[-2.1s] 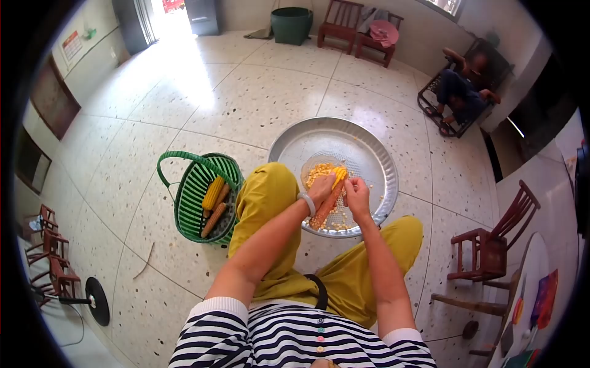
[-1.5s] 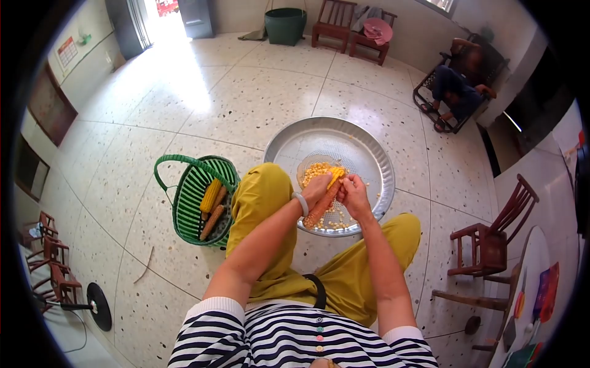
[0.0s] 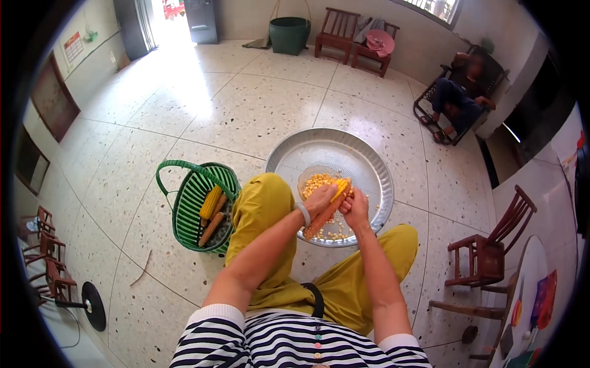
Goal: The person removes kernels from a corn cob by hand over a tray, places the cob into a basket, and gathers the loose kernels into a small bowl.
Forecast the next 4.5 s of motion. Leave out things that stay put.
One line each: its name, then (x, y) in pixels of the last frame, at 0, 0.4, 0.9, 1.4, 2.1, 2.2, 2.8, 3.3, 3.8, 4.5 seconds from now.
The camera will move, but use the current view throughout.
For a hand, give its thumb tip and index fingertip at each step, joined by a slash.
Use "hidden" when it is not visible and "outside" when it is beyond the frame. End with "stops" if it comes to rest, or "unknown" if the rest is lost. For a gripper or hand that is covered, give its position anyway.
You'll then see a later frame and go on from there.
right hand: (355, 185)/(351, 193) (354, 180)/(352, 191) (353, 185)/(348, 192) (347, 182)/(345, 190) (348, 182)/(345, 188) (344, 183)/(342, 188) (342, 186)/(339, 187) (345, 190)/(344, 187) (338, 185)/(338, 194) (343, 190)/(342, 192)

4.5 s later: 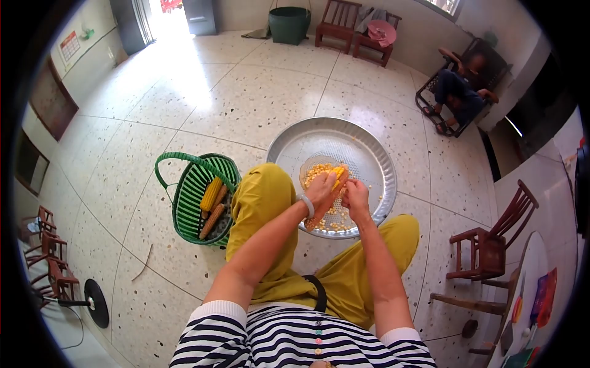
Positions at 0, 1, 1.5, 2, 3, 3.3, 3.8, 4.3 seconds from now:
left hand: (334, 174)/(334, 182) (331, 174)/(333, 179) (330, 171)/(336, 178) (328, 170)/(336, 178) (326, 170)/(333, 178) (327, 170)/(336, 174) (326, 168)/(332, 176) (349, 186)/(349, 188)
right hand: (346, 180)/(345, 183) (339, 180)/(336, 184) (337, 179)/(334, 184) (338, 181)/(336, 183) (337, 182)/(334, 180) (334, 184)/(335, 182) (347, 180)/(342, 179) (359, 170)/(356, 179)

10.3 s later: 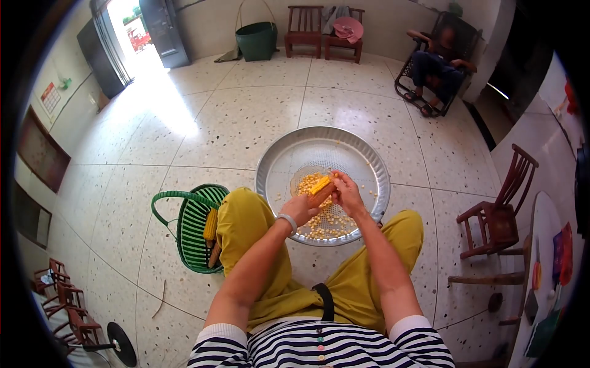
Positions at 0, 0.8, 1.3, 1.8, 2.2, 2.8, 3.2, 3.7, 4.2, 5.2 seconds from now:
left hand: (319, 210)/(306, 204) (320, 213)/(307, 206) (320, 211)/(306, 206) (323, 212)/(309, 207) (329, 212)/(319, 209) (322, 207)/(313, 197) (323, 208)/(314, 199) (318, 206)/(307, 198) (321, 209)/(311, 199) (325, 204)/(316, 199)
right hand: (336, 177)/(332, 173) (332, 184)/(331, 175) (332, 182)/(332, 174) (332, 184)/(332, 176) (338, 186)/(336, 171) (332, 179)/(330, 183) (330, 184)/(327, 184) (336, 177)/(339, 188) (330, 184)/(329, 188) (334, 181)/(332, 184)

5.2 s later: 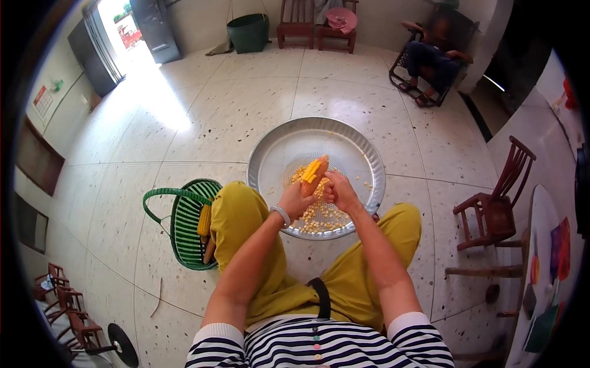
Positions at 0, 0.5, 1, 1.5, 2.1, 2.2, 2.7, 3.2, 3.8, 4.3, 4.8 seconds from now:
partly shelled corn cob: (312, 178) (313, 179) (311, 178) (314, 179) (313, 181) (313, 179) (309, 177) (314, 180) (320, 187) stops
right hand: (327, 173)/(326, 176) (318, 177)/(319, 175) (322, 177)/(321, 176) (317, 180)/(316, 181) (313, 185)/(313, 186) (315, 184)/(314, 184) (322, 184)/(322, 187) (331, 176)/(338, 184) (336, 176)/(339, 180) (337, 176)/(341, 177) (331, 170)/(337, 179)

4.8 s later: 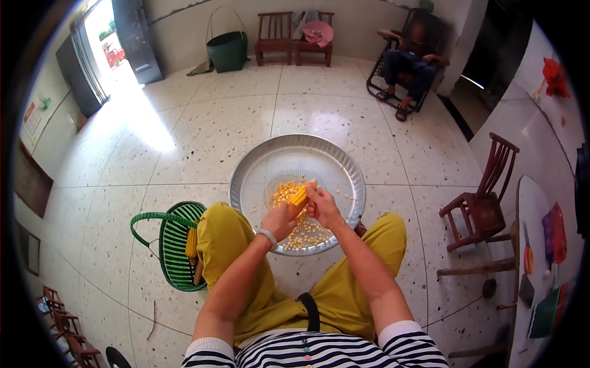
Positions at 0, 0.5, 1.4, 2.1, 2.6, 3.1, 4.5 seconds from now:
right hand: (308, 187)/(315, 195) (307, 190)/(313, 193) (310, 194)/(311, 195) (307, 197)/(310, 199) (304, 192)/(306, 199) (305, 194)/(306, 197) (304, 199)/(307, 199)

